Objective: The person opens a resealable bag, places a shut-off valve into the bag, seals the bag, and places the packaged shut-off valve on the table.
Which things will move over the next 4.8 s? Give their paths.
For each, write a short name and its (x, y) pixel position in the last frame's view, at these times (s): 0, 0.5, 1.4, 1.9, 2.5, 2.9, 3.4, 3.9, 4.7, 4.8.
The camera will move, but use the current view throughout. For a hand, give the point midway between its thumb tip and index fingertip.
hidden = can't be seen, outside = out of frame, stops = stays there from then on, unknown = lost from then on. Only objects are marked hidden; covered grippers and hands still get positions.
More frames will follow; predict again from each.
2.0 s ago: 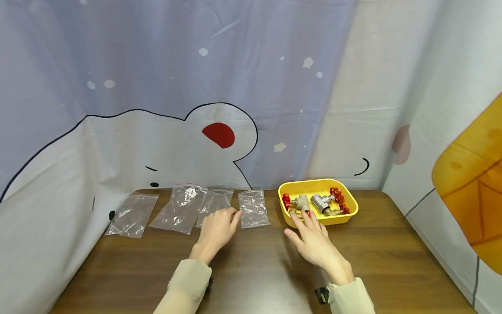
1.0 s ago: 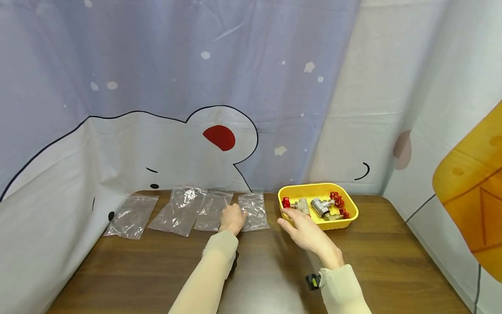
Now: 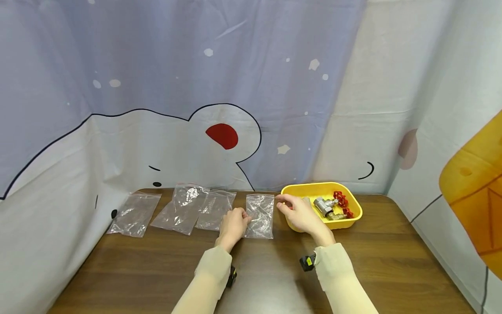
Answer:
small clear resealable bag: (260, 216) (261, 220) (264, 229) (264, 231) (264, 233) stops
left hand: (249, 218) (250, 219) (250, 220) (251, 221) (256, 223) (256, 228) (248, 230) (247, 231) stops
right hand: (276, 201) (275, 195) (278, 220) (277, 226) (273, 226) (268, 226) (269, 222) (273, 220) stops

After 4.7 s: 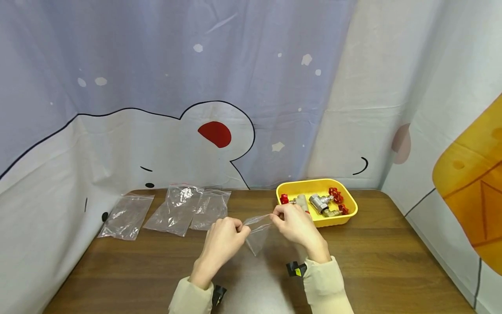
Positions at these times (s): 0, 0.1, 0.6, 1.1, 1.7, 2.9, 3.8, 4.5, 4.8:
left hand: (240, 233) (240, 233) (245, 219) (245, 211) (247, 220) (248, 222) stops
right hand: (271, 219) (271, 219) (270, 219) (266, 222) (266, 220) (312, 201) (304, 206) stops

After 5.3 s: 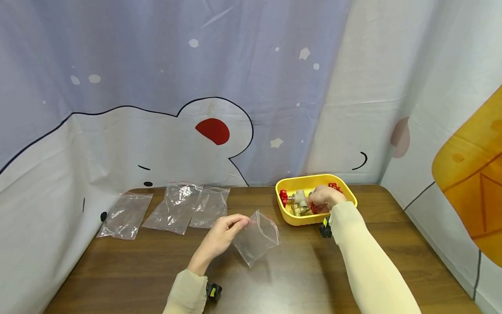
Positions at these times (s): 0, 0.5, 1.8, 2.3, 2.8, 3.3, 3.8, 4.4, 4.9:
brass shut-off valve with red handwheel: (303, 209) (302, 202) (295, 190) (276, 191) (269, 204) (266, 213) (261, 218) (261, 221) (259, 223)
right hand: (308, 204) (306, 195) (299, 182) (283, 181) (275, 196) (268, 206) (261, 213) (256, 218) (256, 217)

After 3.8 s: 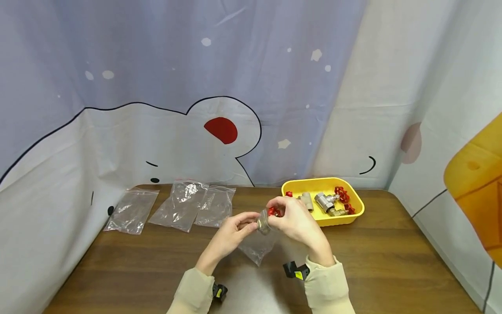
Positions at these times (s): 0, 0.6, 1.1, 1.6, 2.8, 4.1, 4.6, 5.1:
brass shut-off valve with red handwheel: (267, 219) (267, 222) (265, 223) (265, 228) (264, 229) (264, 228) (270, 228) (268, 239)
right hand: (267, 214) (262, 218) (262, 218) (262, 219) (264, 213) (277, 223) (282, 222) (281, 223)

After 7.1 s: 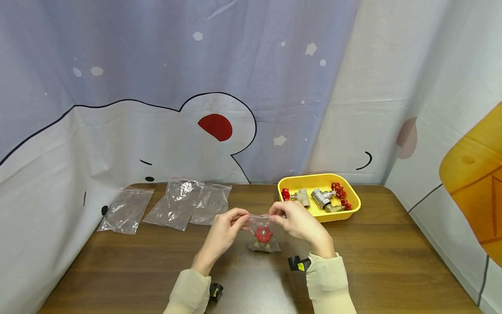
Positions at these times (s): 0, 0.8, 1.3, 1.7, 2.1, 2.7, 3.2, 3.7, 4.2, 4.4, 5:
right hand: (270, 219) (253, 219) (251, 219) (256, 219) (257, 219) (261, 220) (260, 221) (264, 221) stops

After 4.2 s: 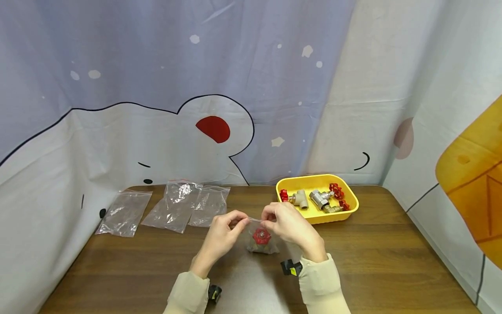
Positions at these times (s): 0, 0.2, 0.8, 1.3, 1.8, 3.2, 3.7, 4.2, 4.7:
right hand: (263, 223) (265, 223) (266, 223) (269, 224) (270, 223) (277, 225) (279, 225) stops

